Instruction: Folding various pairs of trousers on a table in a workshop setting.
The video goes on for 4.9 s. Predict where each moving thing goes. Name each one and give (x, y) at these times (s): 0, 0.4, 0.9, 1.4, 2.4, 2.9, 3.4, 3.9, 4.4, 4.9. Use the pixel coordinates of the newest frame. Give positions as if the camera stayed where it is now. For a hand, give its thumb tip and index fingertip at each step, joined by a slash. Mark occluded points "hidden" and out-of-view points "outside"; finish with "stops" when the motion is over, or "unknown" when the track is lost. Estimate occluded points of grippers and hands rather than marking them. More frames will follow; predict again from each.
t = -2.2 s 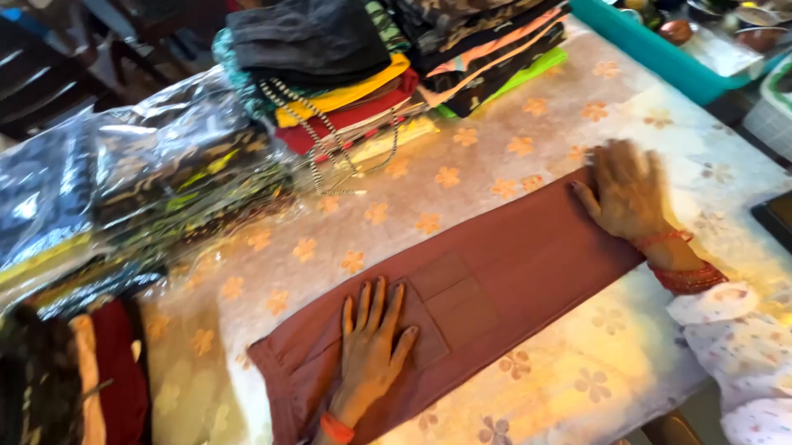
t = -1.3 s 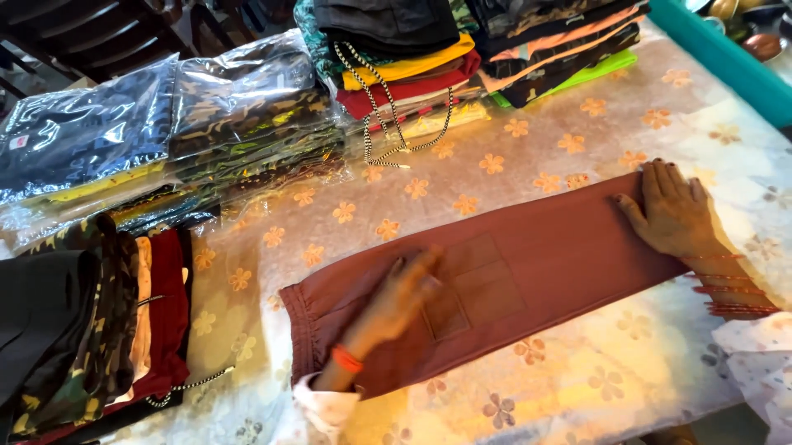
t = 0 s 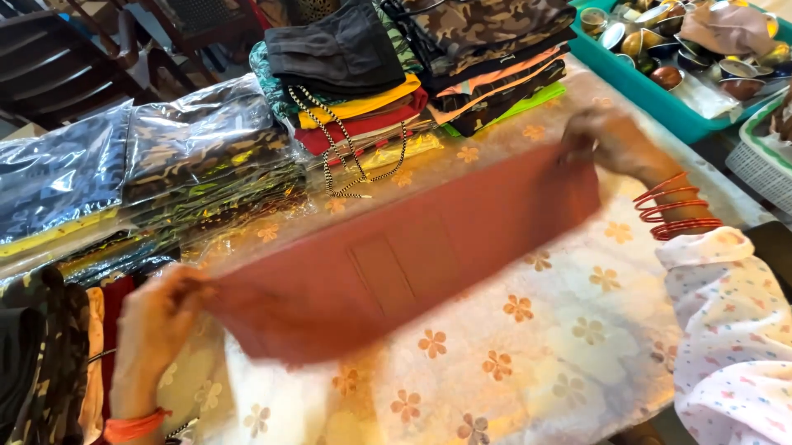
maroon cargo trousers: (408, 253) (418, 247) (436, 309) (428, 309) (428, 309) (428, 309) (428, 309) (422, 304) (419, 303) (422, 278)
left hand: (205, 305)/(213, 290) (240, 369)/(241, 364) outside (398, 325)/(379, 281) (391, 370)/(377, 321) unknown
right hand: (567, 161)/(572, 150) (586, 190)/(588, 177) (620, 274)/(612, 264) (439, 323)/(427, 271) (473, 303)/(464, 255) (557, 249)/(578, 207) (496, 229)/(502, 193) (544, 215)/(556, 191) (548, 212)/(557, 198) (565, 218)/(572, 174)

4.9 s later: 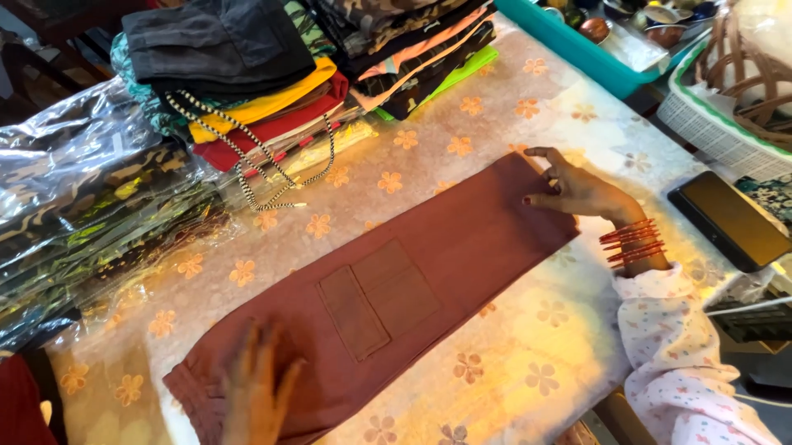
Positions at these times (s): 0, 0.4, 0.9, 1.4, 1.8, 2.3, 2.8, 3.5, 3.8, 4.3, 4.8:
maroon cargo trousers: (381, 294) (381, 295) (386, 312) (386, 312) (381, 301) (381, 305) (382, 307) (378, 305) (378, 309) (381, 313) (383, 307)
left hand: (288, 358)/(263, 325) (310, 389)/(282, 331) (391, 321)/(372, 279) (392, 438)/(386, 391) (359, 403)/(350, 394) (357, 405)/(351, 396) (364, 407)/(355, 397) (362, 407)/(353, 398) (392, 390)/(378, 385) (400, 388)/(397, 381) (414, 376)/(401, 374)
right hand: (528, 203)/(529, 152) (552, 222)/(551, 179) (417, 305)/(405, 254) (537, 216)/(556, 174) (572, 242)/(567, 225) (571, 249)/(561, 233) (566, 233)/(560, 228) (575, 243)/(568, 242) (575, 246)/(566, 241) (577, 233)/(570, 230) (578, 250)/(571, 247)

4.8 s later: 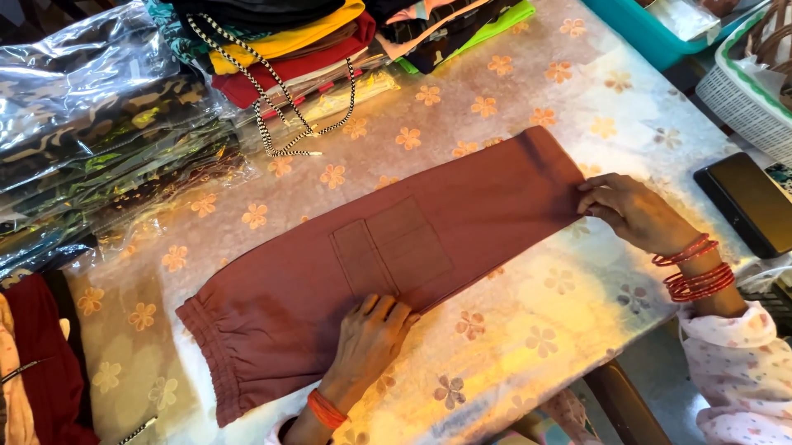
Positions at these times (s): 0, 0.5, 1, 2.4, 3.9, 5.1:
maroon cargo trousers: (391, 250) (390, 250) (393, 250) (402, 251) (392, 258) (391, 293)
left hand: (416, 319)/(402, 317) (424, 303)/(418, 302) (431, 311)/(421, 309) (368, 247)/(341, 206) (202, 302)/(203, 290) unknown
right hand: (591, 214)/(585, 211) (591, 209)/(585, 204) (597, 212)/(587, 208) (463, 204)/(462, 157) (545, 142)/(544, 130) (579, 191)/(548, 170)

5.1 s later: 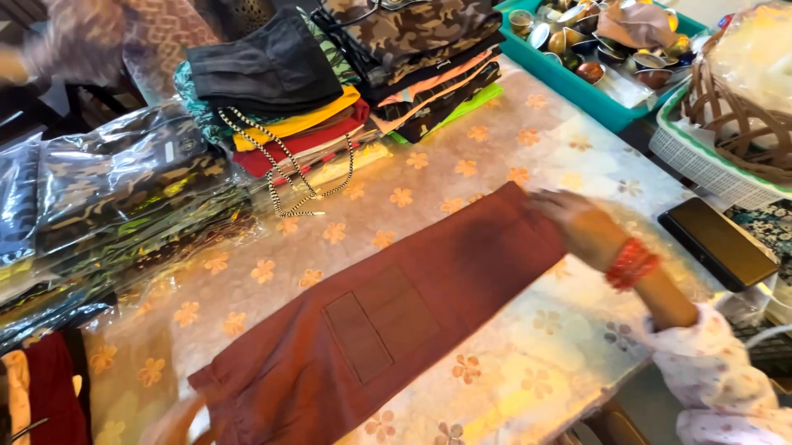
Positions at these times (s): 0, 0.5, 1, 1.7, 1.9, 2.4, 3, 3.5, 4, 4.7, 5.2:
maroon cargo trousers: (381, 321) (381, 321) (381, 321) (381, 321) (381, 321) (391, 322) (375, 214) (400, 287) (400, 301) (400, 301) (398, 307)
right hand: (553, 232)/(524, 216) (479, 246)/(478, 207) (479, 239)/(489, 193) (539, 204)/(549, 173) (513, 192)/(511, 161) (517, 211)/(507, 188) (558, 121)/(561, 111) (584, 215)/(575, 222) (453, 275)/(444, 238) (526, 213)/(550, 182) (533, 238)/(559, 216)

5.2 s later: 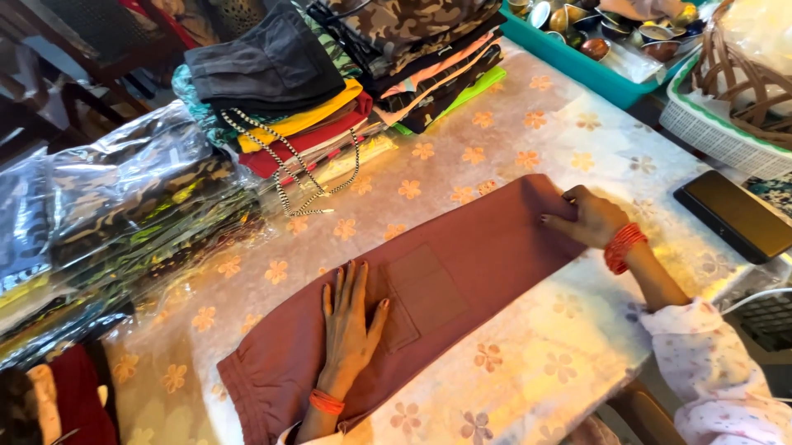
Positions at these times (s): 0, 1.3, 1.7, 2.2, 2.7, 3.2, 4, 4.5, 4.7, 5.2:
maroon cargo trousers: (411, 300) (373, 332) (369, 337) (363, 345) (407, 312) (421, 304) (423, 313) (423, 313) (434, 318) (438, 316)
left hand: (382, 301)/(360, 265) (306, 331)/(248, 306) (359, 336)/(332, 309) (344, 345)/(330, 317) (383, 313)/(375, 289) (417, 311)/(432, 285) (436, 338)/(408, 301) (392, 354)/(352, 337) (414, 348)/(366, 335) (395, 343)/(376, 320)
right hand: (544, 223)/(568, 199) (455, 268)/(452, 235) (456, 280)/(450, 245) (455, 291)/(451, 254) (486, 251)/(482, 229) (449, 276)/(443, 256) (443, 343)/(428, 294) (496, 351)/(469, 325) (471, 265)/(456, 237) (483, 228)/(473, 214)

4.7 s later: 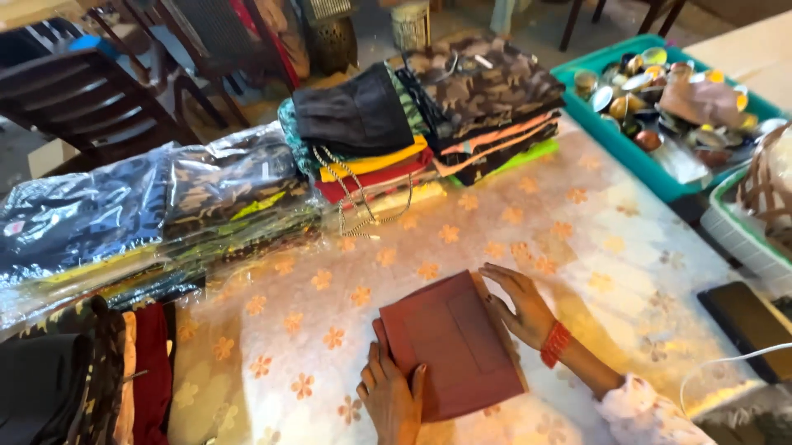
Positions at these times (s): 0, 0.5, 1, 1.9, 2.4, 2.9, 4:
maroon cargo trousers: (448, 346) (451, 345) (448, 276) (467, 176) (366, 105) (364, 102) (350, 102)
left hand: (422, 369)/(381, 346) (406, 360)/(393, 335) (437, 293)/(431, 276) (401, 313)/(414, 319) unknown
right hand: (492, 305)/(483, 276) (510, 272)/(504, 256) (472, 303)/(482, 251) (430, 125)/(435, 125) (410, 83)/(408, 82) (410, 80)/(408, 75) (383, 276)/(367, 247)

